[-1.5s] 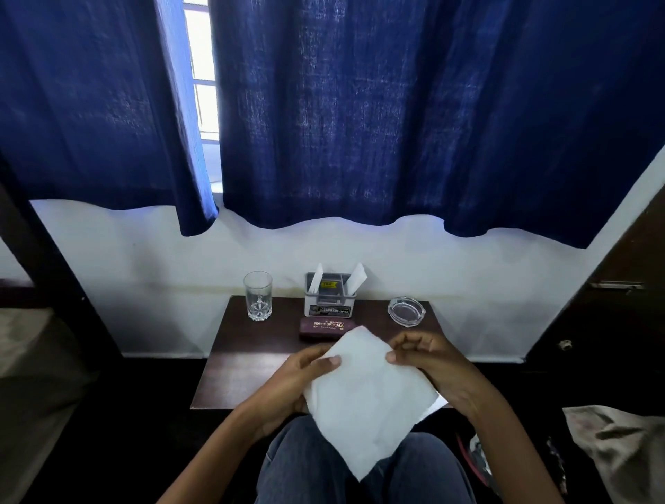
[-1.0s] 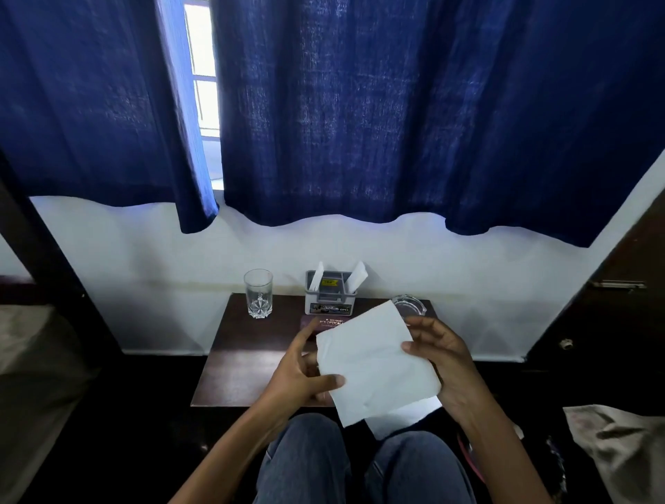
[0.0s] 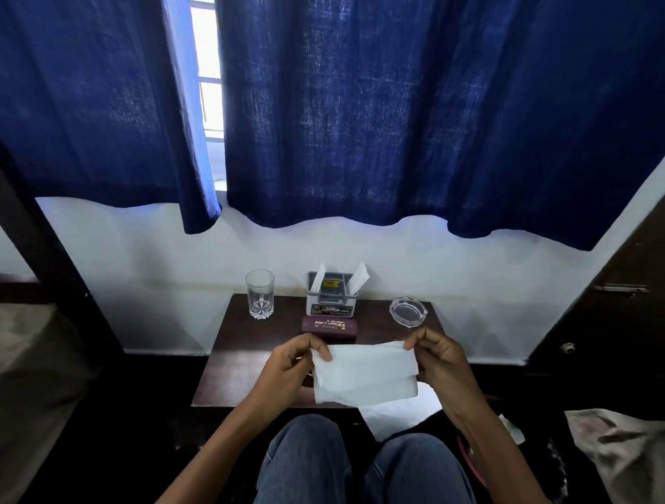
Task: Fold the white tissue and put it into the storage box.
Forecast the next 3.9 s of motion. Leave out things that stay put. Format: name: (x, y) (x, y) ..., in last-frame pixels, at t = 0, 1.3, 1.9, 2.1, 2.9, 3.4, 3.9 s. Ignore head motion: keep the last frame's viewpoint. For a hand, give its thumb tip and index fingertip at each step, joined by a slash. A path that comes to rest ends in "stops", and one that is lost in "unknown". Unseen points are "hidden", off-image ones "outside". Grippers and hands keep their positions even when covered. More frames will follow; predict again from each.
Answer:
white tissue: (366, 373) (348, 413) (371, 356) (371, 350) (359, 345) (351, 302) (335, 260)
left hand: (309, 357)/(326, 362) (362, 395)/(370, 408) (339, 354)/(341, 364) (331, 339)/(329, 335) (309, 352)/(324, 323) (305, 311)/(318, 290) (311, 304)/(316, 299)
right hand: (411, 350)/(407, 350) (362, 352)/(363, 348) (403, 319)/(408, 345) (407, 320)/(422, 351) (388, 352)/(390, 338) (384, 307)/(380, 301) (355, 250)/(348, 250)

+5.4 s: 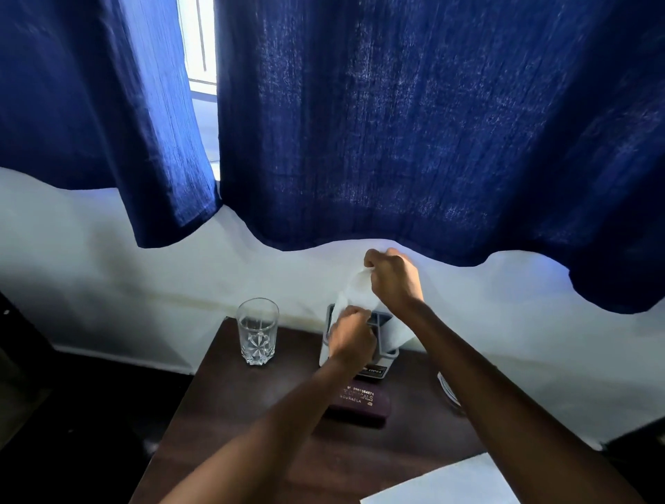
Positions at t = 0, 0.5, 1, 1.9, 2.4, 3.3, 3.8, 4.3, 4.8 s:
white tissue: (361, 290) (366, 302) (364, 301) (376, 308) (368, 297) (358, 301) (364, 302) stops
left hand: (359, 329)/(368, 312) (337, 316)/(345, 308) (345, 319)/(353, 311) (358, 320)/(358, 316) (339, 306)/(347, 292) (340, 311)/(351, 300) (338, 313)/(348, 301) (349, 351)/(369, 342) outside
right hand: (381, 270)/(370, 267) (396, 274)/(381, 274) (384, 282)/(371, 281) (411, 279)/(394, 271) (400, 283)/(388, 277) (380, 295)/(370, 289) (395, 297)/(381, 285) (400, 363)/(391, 358) outside

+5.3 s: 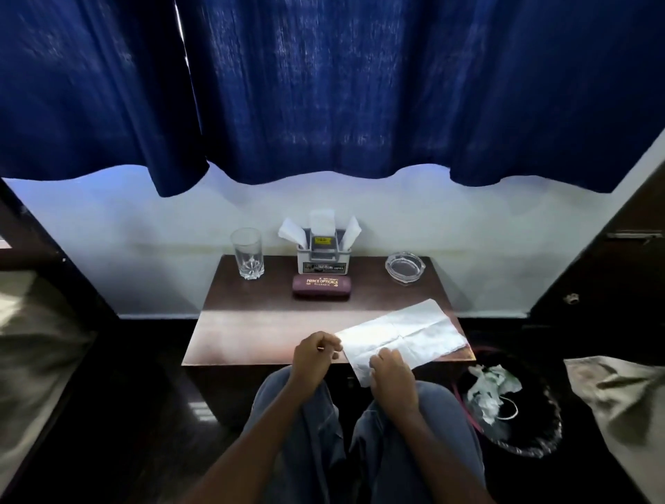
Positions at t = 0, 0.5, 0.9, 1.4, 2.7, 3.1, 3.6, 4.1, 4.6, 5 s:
white tissue: (401, 338) (403, 336) (398, 337) (381, 340) (364, 367) (363, 364) (376, 359) (379, 367) (375, 371) (372, 363)
left hand: (327, 347)/(340, 346) (339, 348)/(346, 351) (339, 345)/(349, 345) (345, 351)/(338, 325) (337, 350)/(355, 356) (336, 349)/(353, 351) (342, 353)/(333, 327) (340, 353)/(346, 341) (337, 352)/(342, 350) (345, 352)/(343, 342)
right hand: (372, 401)/(374, 388) (379, 387)/(377, 377) (381, 353)/(381, 355) (393, 352)/(377, 342) (381, 362)/(378, 354) (382, 353)/(361, 352) (400, 356)/(408, 344) (402, 360)/(400, 347) (399, 362)/(404, 364) (388, 367)/(396, 341)

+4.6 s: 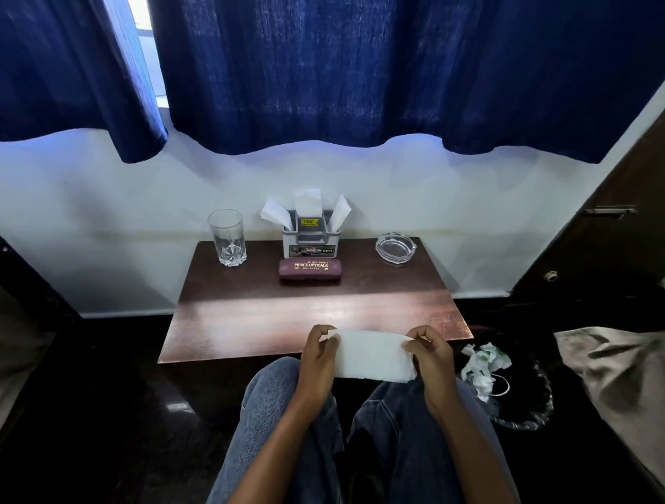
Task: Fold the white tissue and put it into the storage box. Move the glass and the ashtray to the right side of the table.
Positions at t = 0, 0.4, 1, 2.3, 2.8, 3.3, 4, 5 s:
white tissue: (373, 355) (369, 347) (362, 299) (308, 215) stops
left hand: (335, 336)/(341, 334) (344, 336)/(340, 325) (309, 306)/(313, 300) (308, 287)/(314, 278) (308, 281)/(314, 277) (307, 286)/(314, 278) (305, 286)/(311, 277) (246, 248)/(222, 248)
right hand: (401, 343)/(408, 345) (390, 349)/(397, 321) (387, 301)/(390, 300) (319, 199)/(311, 199) (314, 204)/(311, 204) (319, 213)/(308, 201) (322, 204)/(320, 182) (319, 270)/(312, 267)

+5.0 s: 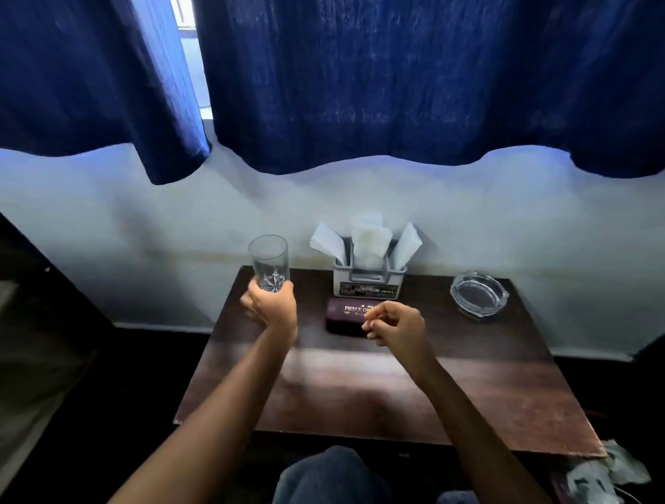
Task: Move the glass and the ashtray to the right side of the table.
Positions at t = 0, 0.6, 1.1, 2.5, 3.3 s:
clear drinking glass: (270, 264) (285, 257) (408, 285) (487, 274) (438, 269)
glass ashtray: (479, 294) (479, 294) (479, 294) (479, 294) (432, 289)
left hand: (288, 285)/(262, 281) (308, 261)/(270, 242) (440, 312)/(412, 272) (330, 284)/(323, 268) (339, 292)/(336, 271)
right hand: (376, 324)/(368, 323) (391, 326)/(383, 315) (391, 323)/(417, 269) (504, 298)/(506, 300) (445, 292)/(444, 286)

